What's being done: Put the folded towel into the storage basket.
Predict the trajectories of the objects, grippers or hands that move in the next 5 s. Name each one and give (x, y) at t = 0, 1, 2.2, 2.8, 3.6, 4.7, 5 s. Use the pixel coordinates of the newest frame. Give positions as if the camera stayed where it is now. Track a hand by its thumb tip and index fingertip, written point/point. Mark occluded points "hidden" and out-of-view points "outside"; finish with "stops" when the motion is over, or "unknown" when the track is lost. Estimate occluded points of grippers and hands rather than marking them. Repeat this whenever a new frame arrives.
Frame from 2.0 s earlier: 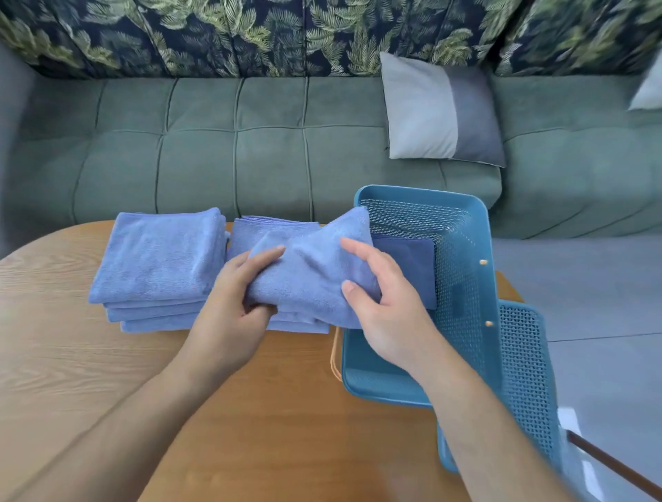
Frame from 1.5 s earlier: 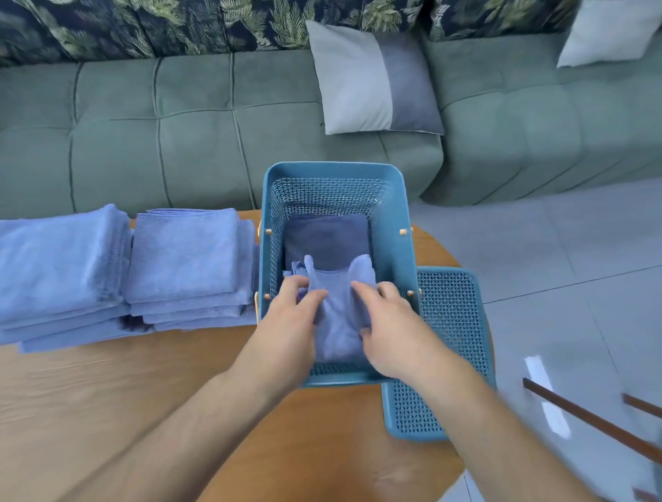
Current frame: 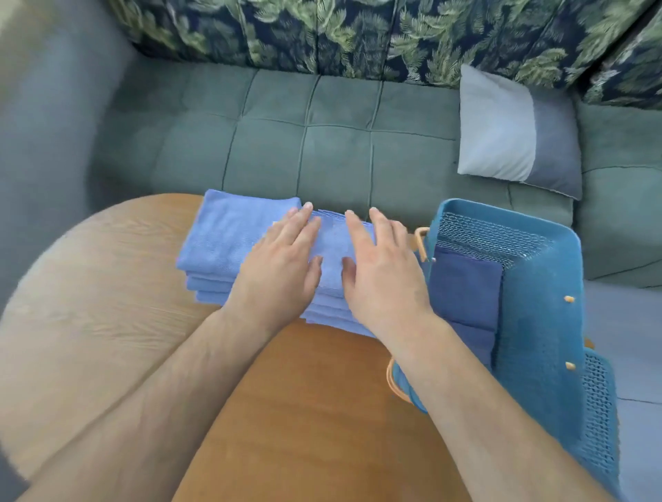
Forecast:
folded blue towel: (230, 234) (253, 240) (459, 271) (472, 281) stops
folded blue towel: (331, 252) (331, 252) (331, 252) (331, 252) (346, 259) (471, 349) (474, 359)
left hand: (317, 256)/(310, 224) (215, 251)/(218, 242) (442, 300)/(442, 274) (489, 292)/(488, 265) (330, 262)/(320, 234) (432, 365)/(433, 341) (440, 356)/(442, 329)
right hand: (349, 262)/(353, 215) (289, 272)/(283, 237) (472, 291)/(474, 269) (499, 301)/(507, 263) (367, 279)/(368, 246) (481, 379)/(476, 340) (473, 364)/(470, 321)

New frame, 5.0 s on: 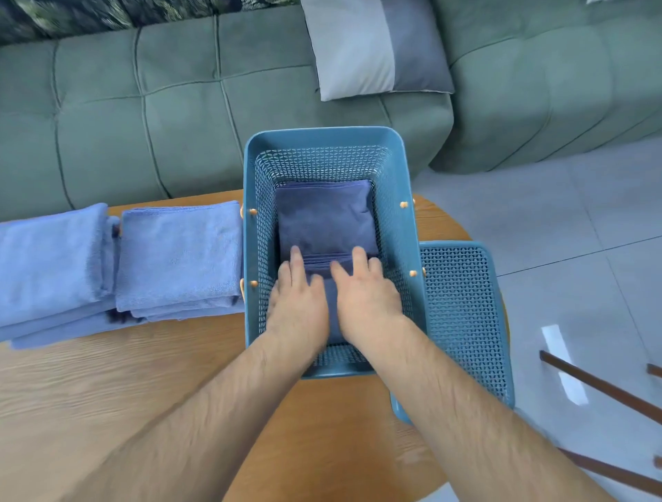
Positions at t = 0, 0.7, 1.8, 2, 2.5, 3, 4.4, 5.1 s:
folded blue towel: (49, 265) (49, 265) (55, 275) (167, 228) (324, 201) (324, 212) stops
folded blue towel: (179, 256) (179, 256) (179, 256) (179, 256) (179, 256) (179, 256) (188, 242) (325, 254)
left hand: (315, 306)/(314, 277) (170, 247)/(164, 211) outside (111, 276)/(107, 225) (294, 245)/(299, 229) (304, 241)/(301, 201) (139, 262)/(135, 229) (289, 282)/(287, 242)
right hand: (348, 301)/(339, 259) (205, 266)/(182, 215) (86, 318)/(62, 261) (213, 276)/(201, 213) (351, 240)/(350, 204) (341, 243)/(339, 201) (190, 268)/(183, 226) (350, 286)/(346, 240)

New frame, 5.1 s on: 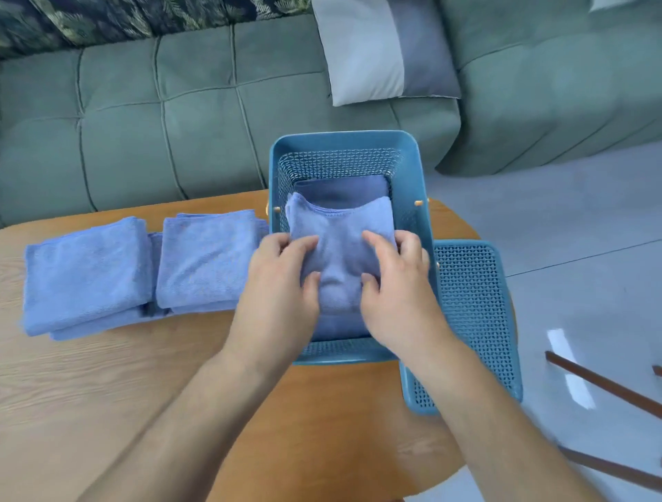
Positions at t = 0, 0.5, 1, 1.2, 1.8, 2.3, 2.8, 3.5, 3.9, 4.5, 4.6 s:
folded blue towel: (340, 252) (329, 313) stops
folded blue towel: (207, 259) (207, 259) (207, 259) (207, 259) (211, 253) (287, 194) (343, 205) (346, 211) stops
folded blue towel: (88, 274) (88, 274) (88, 274) (88, 274) (88, 274) (88, 274) (88, 274) (88, 274) (88, 274) (91, 260) (109, 248)
left hand: (314, 274)/(312, 237) (334, 309)/(332, 262) (301, 279)/(305, 241) (214, 265)/(210, 233) (191, 277)/(193, 257) (274, 242)/(264, 197) (319, 225)/(321, 213) (269, 238)/(267, 193) (116, 287)/(85, 261) (48, 289)/(24, 262) (65, 281)/(45, 250)
right hand: (369, 279)/(365, 236) (373, 295)/(366, 256) (330, 262)/(341, 210) (256, 262)/(257, 204) (241, 295)/(243, 254) (333, 246)/(327, 183) (358, 224)/(363, 190) (284, 228)/(282, 186) (122, 285)/(121, 240) (140, 277)/(109, 238) (169, 266)/(139, 224)

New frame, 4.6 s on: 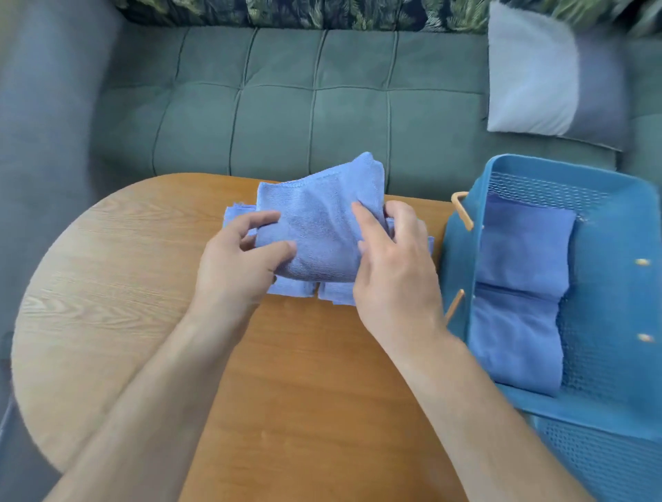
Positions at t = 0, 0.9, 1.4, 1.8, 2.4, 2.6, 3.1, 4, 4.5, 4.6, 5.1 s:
folded blue towel: (319, 223) (534, 340) stops
folded blue towel: (387, 258) (387, 258) (387, 258) (387, 258) (372, 244) (439, 208) (536, 235) (537, 243) stops
folded blue towel: (238, 216) (238, 216) (238, 216) (238, 216) (238, 216) (238, 216) (238, 216) (238, 216) (238, 216) (238, 216) (281, 256)
left hand: (294, 245)/(284, 211) (488, 345)/(502, 298) (506, 320)/(517, 274) (382, 274)/(368, 238) (351, 258)/(352, 234) (418, 234)/(418, 197) (496, 260)/(496, 243) (494, 245)/(506, 203) (263, 267)/(248, 236) (256, 270)/(239, 237) (258, 270)/(261, 248)
right hand: (373, 256)/(362, 207) (566, 359)/(556, 309) (544, 330)/(542, 278) (411, 293)/(403, 249) (397, 271)/(392, 240) (467, 244)/(476, 202) (556, 263)/(560, 240) (523, 268)/(545, 220) (289, 265)/(306, 235) (281, 263)/(299, 236) (314, 277)/(304, 235)

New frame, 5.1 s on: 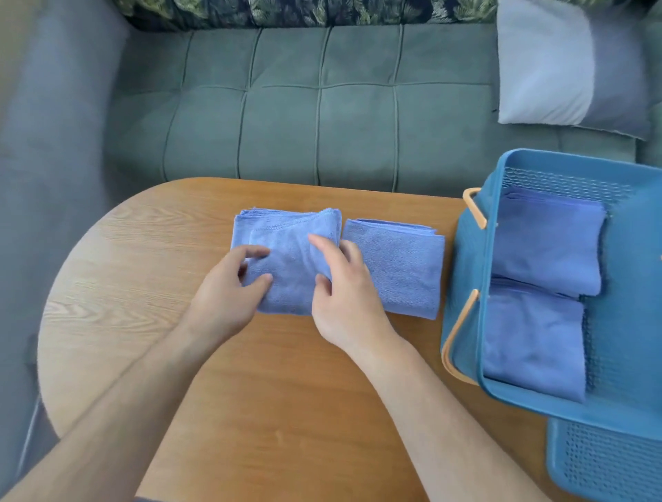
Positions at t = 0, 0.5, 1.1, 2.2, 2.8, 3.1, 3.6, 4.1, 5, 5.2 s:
folded blue towel: (291, 259) (568, 312) (518, 323) (552, 342) stops
folded blue towel: hidden (292, 255) (292, 255) (275, 247) (286, 252) (465, 214) (558, 229) (559, 237) stops
left hand: (269, 274)/(271, 252) (533, 353)/(557, 319) (504, 325)/(505, 281) (268, 277)/(251, 255) (266, 274)/(267, 245) (426, 250)/(423, 211) (533, 264)/(521, 228) (526, 259)/(513, 213) (379, 290)/(363, 258) (368, 279)/(358, 257)
right hand: (324, 280)/(313, 238) (590, 342)/(598, 285) (525, 336)/(522, 283) (285, 269)/(297, 250) (311, 268)/(306, 244) (494, 248)/(489, 206) (570, 265)/(579, 238) (536, 264)/(542, 220) (396, 293)/(404, 278) (403, 288)/(408, 276)

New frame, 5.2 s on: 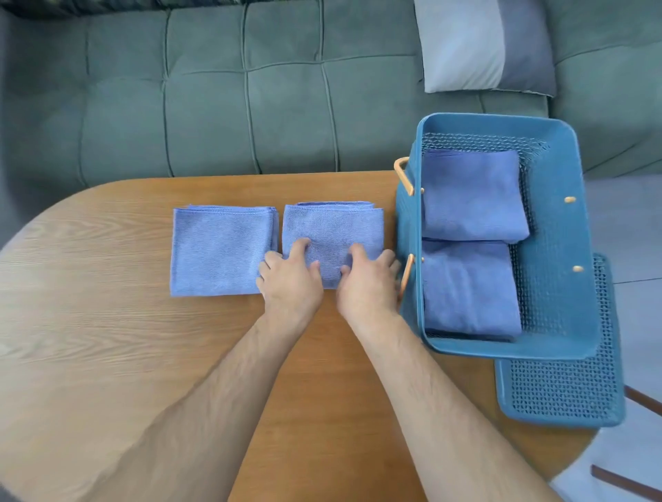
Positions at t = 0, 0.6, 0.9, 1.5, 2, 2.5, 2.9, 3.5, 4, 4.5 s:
folded blue towel: (332, 241) (463, 215) (519, 282) (471, 287) (498, 292) stops
folded blue towel: (221, 250) (221, 250) (221, 250) (221, 250) (221, 250) (221, 250) (226, 251) (394, 191) (484, 183) (467, 186)
left hand: (314, 261)/(303, 241) (395, 252)/(399, 202) (484, 305)/(473, 260) (444, 284)/(442, 255) (380, 249)/(377, 210) (217, 277)/(194, 248) (190, 285)/(195, 264) (354, 230)/(352, 188) (432, 235)/(433, 207) (451, 197)/(448, 167)
right hand: (349, 264)/(353, 252) (451, 264)/(450, 211) (511, 313)/(511, 276) (458, 315)/(454, 250) (418, 268)/(401, 215) (226, 276)/(243, 253) (250, 273)/(255, 259) (438, 218)/(441, 171) (502, 210)/(528, 179) (447, 207)/(461, 166)

